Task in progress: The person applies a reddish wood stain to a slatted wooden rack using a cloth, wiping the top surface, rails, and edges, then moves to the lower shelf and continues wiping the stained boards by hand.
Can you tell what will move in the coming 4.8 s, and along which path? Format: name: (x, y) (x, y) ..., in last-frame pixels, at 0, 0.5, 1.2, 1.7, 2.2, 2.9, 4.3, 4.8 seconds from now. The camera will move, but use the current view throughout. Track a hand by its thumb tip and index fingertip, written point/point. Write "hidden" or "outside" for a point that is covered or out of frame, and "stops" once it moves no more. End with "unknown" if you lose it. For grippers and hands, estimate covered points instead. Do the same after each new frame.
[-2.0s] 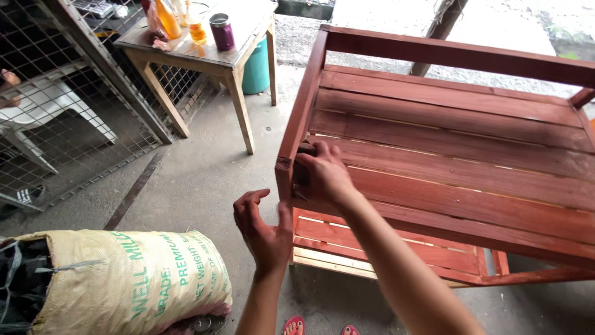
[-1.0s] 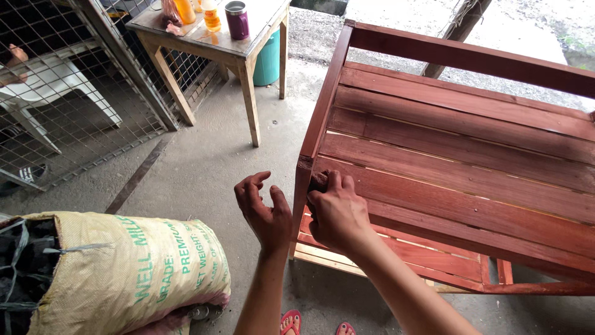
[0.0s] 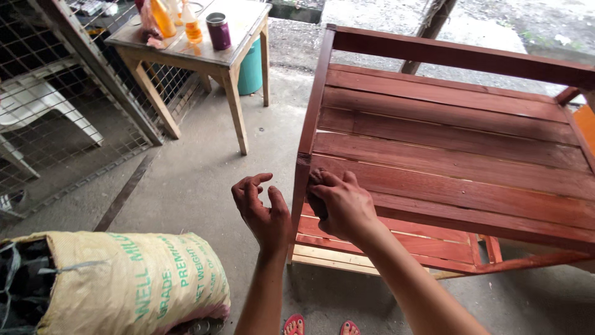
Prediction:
dark stain-soaked cloth: (318, 193) (357, 181) (367, 187) (534, 220) (582, 233) (575, 202) (548, 198) (540, 192)
left hand: (271, 191)/(270, 179) (274, 185)/(274, 174) (353, 204)/(358, 196) (412, 207)/(421, 201) (477, 209)/(487, 203) (461, 196)/(470, 192) (542, 164)/(545, 172) (527, 150)/(565, 172)
right hand: (327, 221)/(310, 188) (356, 208)/(349, 171) (357, 210)/(365, 187) (520, 244)/(533, 216) (560, 245)/(581, 225) (559, 219)/(576, 195) (593, 208)/(565, 184) (574, 181)/(577, 171)

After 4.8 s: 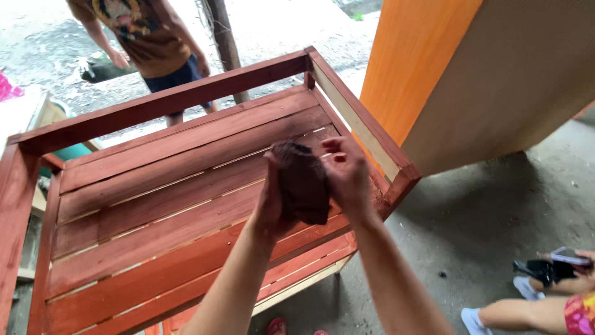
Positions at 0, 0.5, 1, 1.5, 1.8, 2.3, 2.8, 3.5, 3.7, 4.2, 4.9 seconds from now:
dark stain-soaked cloth: (301, 181) (346, 167) (355, 155) (330, 174) (291, 187) (159, 221) (116, 214) (143, 198) (100, 220) (69, 220) (308, 152)
left hand: (265, 154)/(313, 151) (338, 171)/(352, 159) (352, 172)/(368, 164) (319, 193)/(338, 181) (284, 202)/(302, 190) (157, 238)/(168, 221) (117, 222)/(113, 197) (122, 193)/(81, 181) (0, 241)/outside outside (180, 205)/(177, 186)
right hand: (325, 154)/(325, 143) (400, 153)/(399, 149) (383, 143)/(384, 133) (358, 140)/(352, 132) (324, 148)/(314, 141) (225, 170)/(212, 169) (210, 165)/(199, 160) (154, 165)/(120, 182) (79, 210)/(79, 199) (58, 257)/(57, 237) (302, 169)/(300, 147)

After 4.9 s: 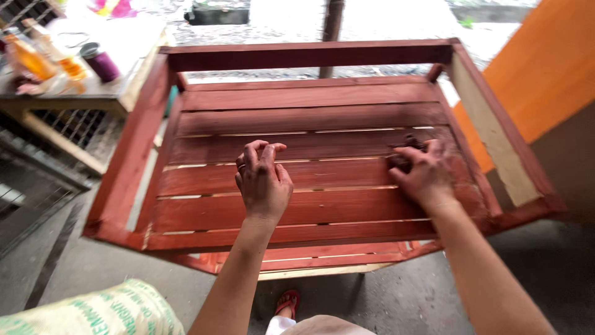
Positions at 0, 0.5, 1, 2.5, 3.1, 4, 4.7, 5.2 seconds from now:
dark stain-soaked cloth: (405, 156) (442, 146) (458, 148) (305, 208) (456, 120) (295, 135) (338, 138) (451, 131)
left hand: (277, 167)/(281, 149) (274, 165)/(279, 148) (283, 162)/(286, 145) (277, 157)/(283, 142) (282, 146)/(286, 131) (231, 144)/(231, 131) (239, 134)/(241, 122) (292, 125)/(294, 112)
right hand: (393, 172)/(398, 149) (430, 165)/(436, 137) (453, 164)/(448, 151) (294, 207)/(296, 203) (441, 129)/(437, 127) (283, 146)/(283, 143) (340, 151)/(330, 138) (444, 140)/(444, 140)

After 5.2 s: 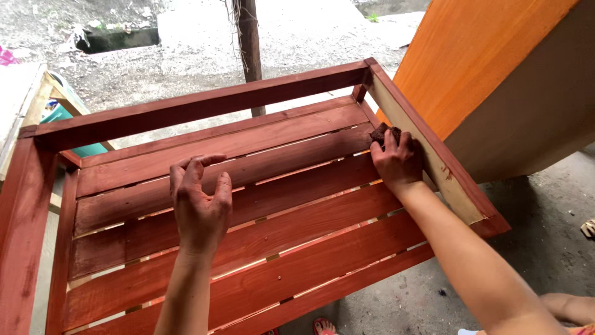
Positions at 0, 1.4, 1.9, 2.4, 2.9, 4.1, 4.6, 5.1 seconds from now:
dark stain-soaked cloth: (383, 137) (152, 195) (80, 213) (237, 171) (86, 219) (78, 219) (197, 185) (84, 187)
left hand: (222, 174)/(221, 160) (86, 260)/(83, 248) (55, 295)/(54, 280) (35, 269)/(34, 255) outside (9, 282)/(7, 267) (16, 259)/(16, 244) (65, 280)/(70, 263)
right hand: (379, 146)/(379, 146) (138, 196)/(150, 165) (74, 244)/(82, 194) (237, 194)/(233, 159) (101, 240)/(74, 224) (80, 257)/(70, 243) (207, 203)/(190, 194) (82, 210)/(69, 201)

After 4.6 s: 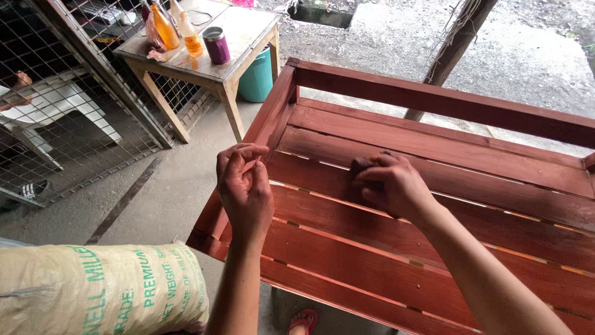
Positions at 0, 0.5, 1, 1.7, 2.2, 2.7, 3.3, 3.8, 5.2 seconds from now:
dark stain-soaked cloth: (367, 175) (287, 130) (357, 143) (591, 207) (452, 176) (574, 197) (501, 170) (310, 126) (290, 129)
left hand: (259, 163)/(265, 153) (273, 195)/(283, 185) (302, 182)/(308, 170) (380, 205)/(385, 188) (420, 210)/(423, 191) (443, 224)/(447, 203) (413, 208)/(416, 188) (290, 184)/(296, 167) (282, 183)/(287, 171)
right hand: (366, 195)/(358, 179) (277, 145)/(273, 135) (344, 162)/(346, 149) (559, 209)/(575, 205) (435, 189)/(445, 181) (565, 210)/(557, 197) (500, 175)/(506, 169) (301, 135)/(301, 127) (287, 157)/(281, 139)

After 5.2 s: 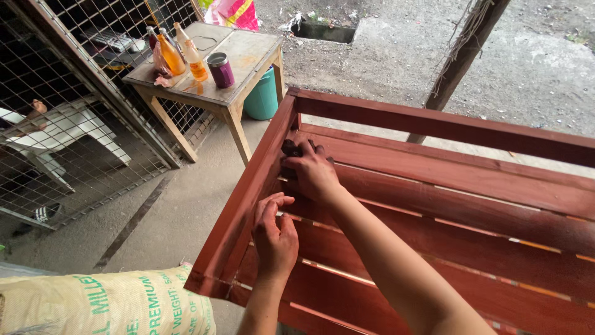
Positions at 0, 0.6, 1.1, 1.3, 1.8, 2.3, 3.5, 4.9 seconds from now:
dark stain-soaked cloth: (292, 154) (424, 169) (306, 131) (319, 136) (353, 142) (343, 146) (463, 179) (594, 200)
left hand: (283, 213)/(289, 200) (311, 206)/(310, 187) (292, 208)/(294, 192) (295, 203)/(297, 188) (296, 204)/(299, 188) (324, 201)/(326, 183) (368, 212)/(372, 192) (366, 229)/(372, 211)
right hand: (289, 182)/(282, 164) (412, 190)/(414, 166) (293, 143)/(295, 133) (305, 147)/(306, 136) (334, 149)/(340, 144) (333, 156)/(330, 146) (442, 182)/(455, 171) (556, 202)/(584, 203)

